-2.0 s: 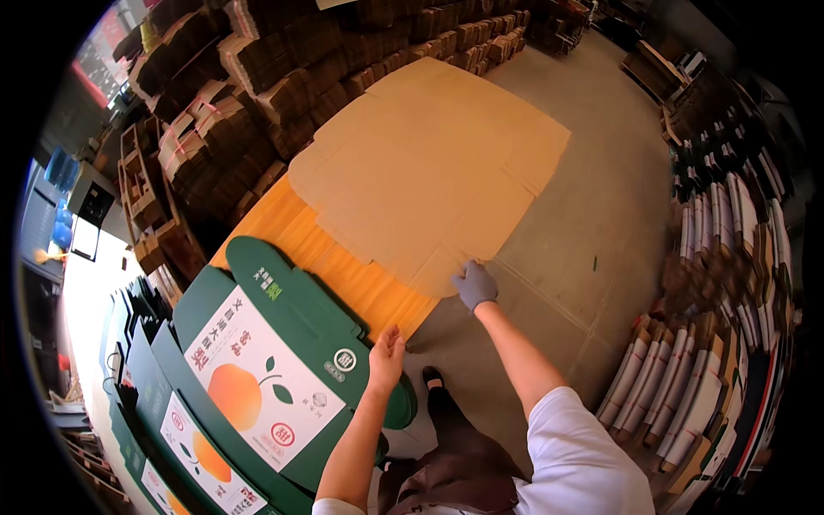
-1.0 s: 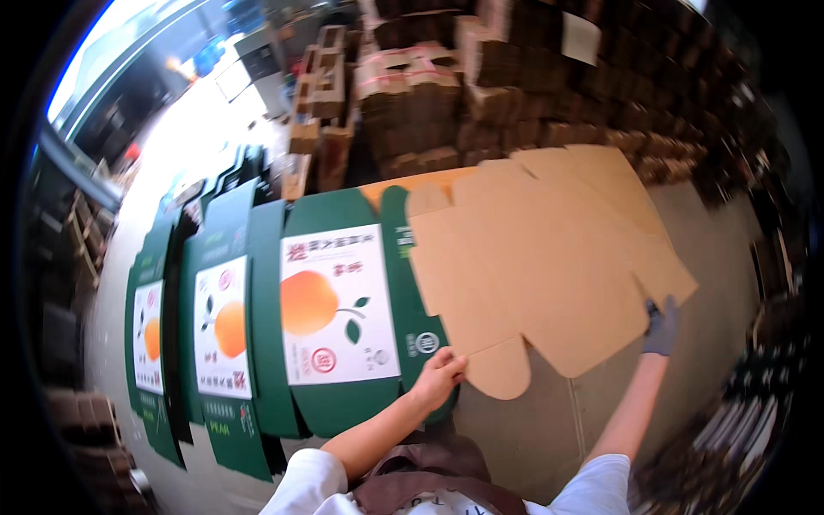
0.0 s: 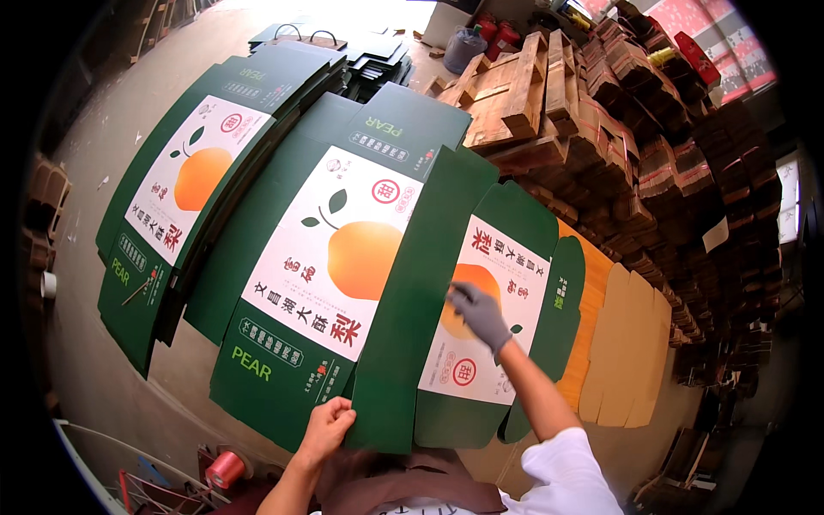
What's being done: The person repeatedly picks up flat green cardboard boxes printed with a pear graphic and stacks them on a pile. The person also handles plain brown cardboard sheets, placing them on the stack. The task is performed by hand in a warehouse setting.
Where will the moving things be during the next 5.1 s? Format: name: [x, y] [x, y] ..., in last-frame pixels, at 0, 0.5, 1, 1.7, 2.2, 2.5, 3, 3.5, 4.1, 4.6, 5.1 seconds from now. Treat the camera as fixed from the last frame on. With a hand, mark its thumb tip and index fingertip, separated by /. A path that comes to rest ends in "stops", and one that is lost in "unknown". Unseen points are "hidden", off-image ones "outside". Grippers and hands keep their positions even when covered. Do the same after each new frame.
green pear box sheet with rounded flaps and brown back: [470, 303] [458, 321] [462, 325] [492, 313] [463, 317] [469, 307] [470, 307] [468, 307] [459, 303] [463, 305] [465, 310]
left hand: [353, 412]/[356, 412] [371, 434]/[373, 425] [380, 449]/[379, 437] [271, 429]/[264, 430] [369, 401]/[363, 379] [369, 398]/[369, 369] stops
right hand: [449, 297]/[451, 289] [477, 174]/[481, 188] [481, 169]/[483, 186] [512, 170]/[512, 174] [504, 171]/[504, 175] [515, 173]/[506, 162] [522, 175]/[506, 161] [524, 177]/[504, 158] [493, 171]/[497, 172] [531, 182]/[511, 160] [528, 177]/[516, 164]

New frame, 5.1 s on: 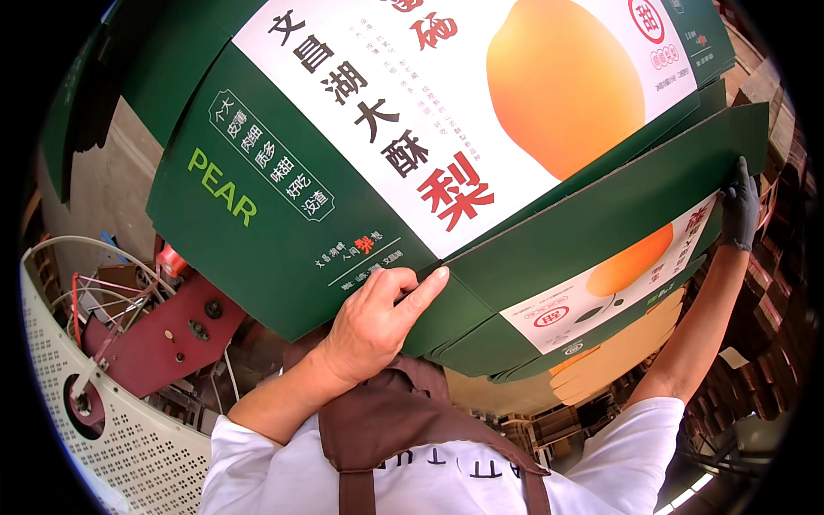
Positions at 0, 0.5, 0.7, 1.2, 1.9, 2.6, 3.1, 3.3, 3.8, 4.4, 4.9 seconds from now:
green pear box sheet with rounded flaps and brown back: [608, 264] [608, 264] [607, 264] [607, 266] [589, 233] [588, 233] [597, 234] [598, 235] [603, 227] [592, 247] [613, 232]
left hand: [410, 302]/[441, 272] [410, 301]/[443, 271] [411, 302]/[442, 270] [406, 304]/[438, 269] [399, 295]/[419, 268] [397, 298]/[418, 268] [398, 295]/[417, 266] [399, 295]/[419, 266] [393, 288]/[413, 258] [394, 288]/[417, 262] [412, 259]/[425, 235]
right hand: [734, 177]/[735, 154] [729, 187]/[735, 152] [729, 184]/[733, 152] [726, 182]/[730, 153] [700, 141]/[698, 150] [695, 136]/[694, 147] [694, 129]/[715, 124] [667, 115]/[687, 100] [587, 107]/[627, 81] [671, 38]/[699, 45] [435, 128]/[492, 81]

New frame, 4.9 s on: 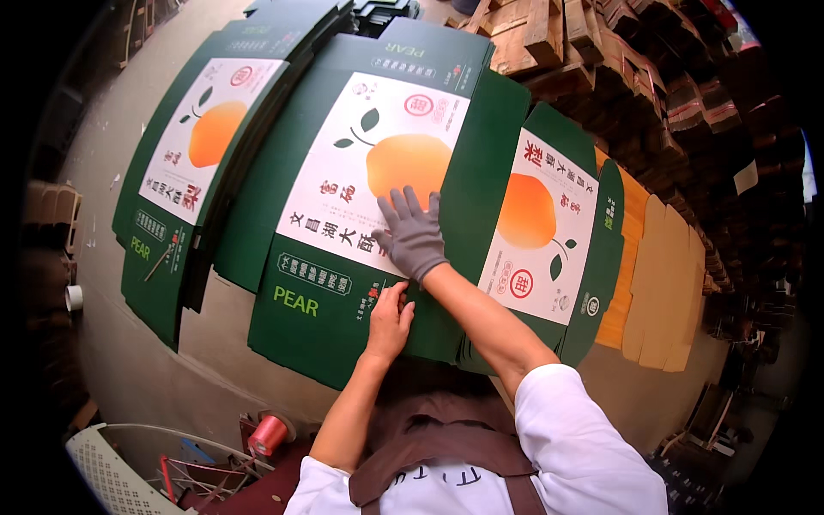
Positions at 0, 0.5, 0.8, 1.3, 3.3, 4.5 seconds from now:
green pear box sheet with rounded flaps and brown back: [664, 283] [664, 283] [664, 283] [664, 283] [671, 308] [666, 310]
green box sheet with PEAR side flaps: [206, 131] [206, 131] [204, 138] [200, 146] [686, 281] [686, 281]
stack of brown cardboard sheets: [664, 286] [664, 286] [664, 286] [664, 286] [665, 306] [657, 307]
left hand: [410, 306]/[407, 288] [202, 294]/[177, 270] [205, 286]/[190, 265] [184, 303]/[179, 282] [624, 343]/[637, 333] [612, 353]/[623, 338]
right hand: [376, 233]/[384, 198] [387, 257]/[396, 217] [387, 236]/[399, 203] [235, 165]/[243, 174] [640, 358]/[632, 354] [635, 365]/[632, 362]

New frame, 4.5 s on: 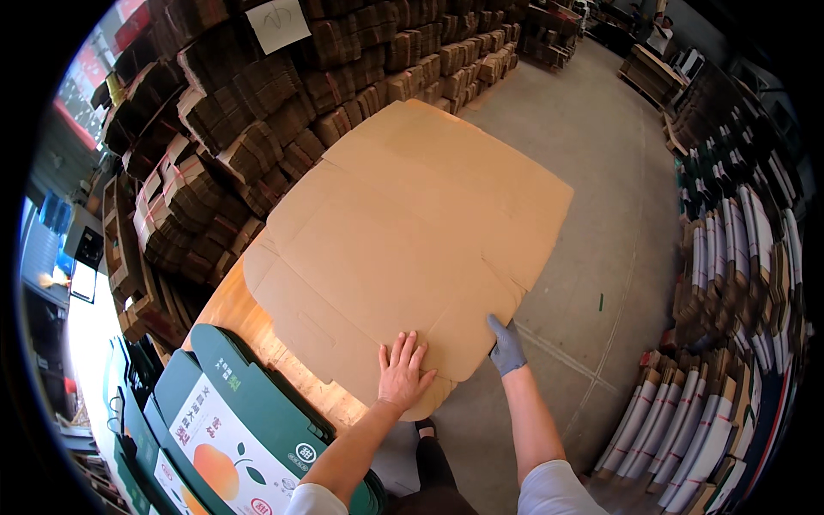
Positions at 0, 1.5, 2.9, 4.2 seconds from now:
green pear box sheet with rounded flaps and brown back: [406, 251] [370, 275] hidden outside
stack of brown cardboard sheets: [406, 255] [257, 491] stops
left hand: [434, 372]/[423, 344] [424, 407]/[412, 380] outside outside
right hand: [490, 316]/[492, 303] [512, 266]/[531, 262] unknown

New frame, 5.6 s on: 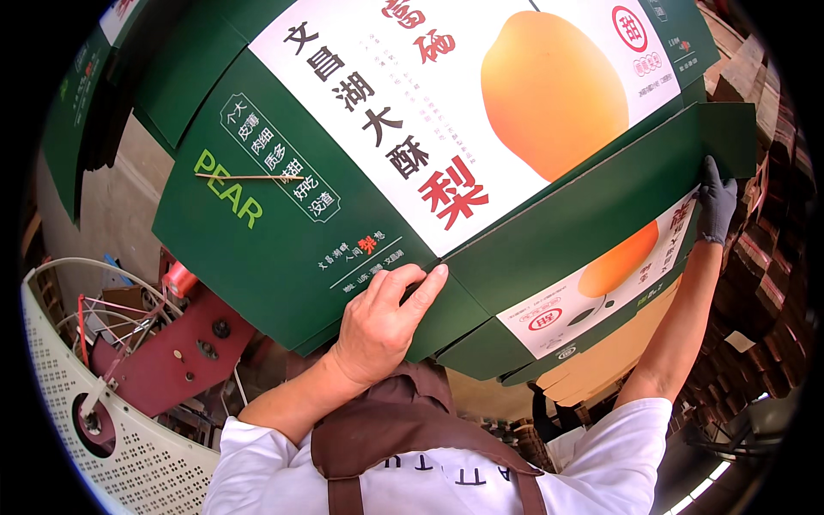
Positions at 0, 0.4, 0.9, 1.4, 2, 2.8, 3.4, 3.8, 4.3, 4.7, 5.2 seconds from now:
green pear box sheet with rounded flaps and brown back: [595, 264] [596, 262] [599, 262] [588, 255] [587, 244] [587, 242] [586, 243] [587, 239] [582, 230] [585, 240] [609, 231]
left hand: [408, 299]/[442, 269] [410, 297]/[441, 266] [412, 296]/[444, 264] [402, 297]/[430, 270] [402, 293]/[421, 271] [398, 295]/[419, 270] [396, 292]/[415, 267] [476, 246]/[495, 224] [581, 157]/[607, 136] [581, 161]/[606, 138] [459, 94]/[478, 54]
right hand: [707, 157]/[713, 158] [708, 157]/[712, 157] [709, 162]/[711, 156] [696, 160]/[703, 165] [683, 155]/[694, 160] [681, 150]/[693, 157] [685, 149]/[702, 160] [681, 145]/[696, 159] [687, 148]/[700, 156] [622, 109]/[649, 94] [548, 105]/[581, 66]

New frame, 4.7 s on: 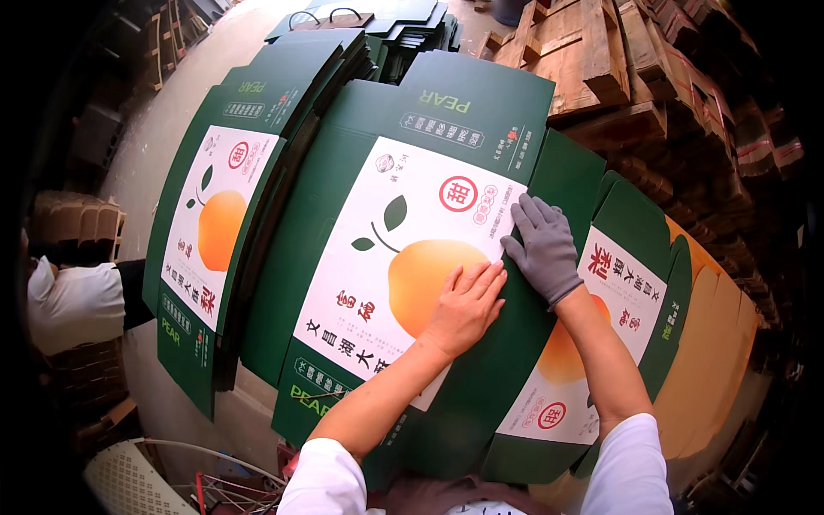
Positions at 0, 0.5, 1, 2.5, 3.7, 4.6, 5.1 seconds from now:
green pear box sheet with rounded flaps and brown back: [566, 335] [582, 321] stops
green box sheet with PEAR side flaps: [215, 225] [215, 225] [215, 225] [215, 225] [222, 271] [399, 318] [540, 385]
left hand: [500, 300]/[504, 273] [405, 313]/[400, 286] [397, 321]/[389, 292] [375, 314]/[369, 283] [275, 427]/[259, 407] [404, 424]/[400, 402] [587, 457]/[605, 444]
right hand: [509, 237]/[521, 204] [459, 282]/[465, 236] [480, 182]/[487, 143] [395, 371]/[409, 333] [305, 294]/[313, 282] [467, 344]/[489, 327] [655, 432]/[651, 432]

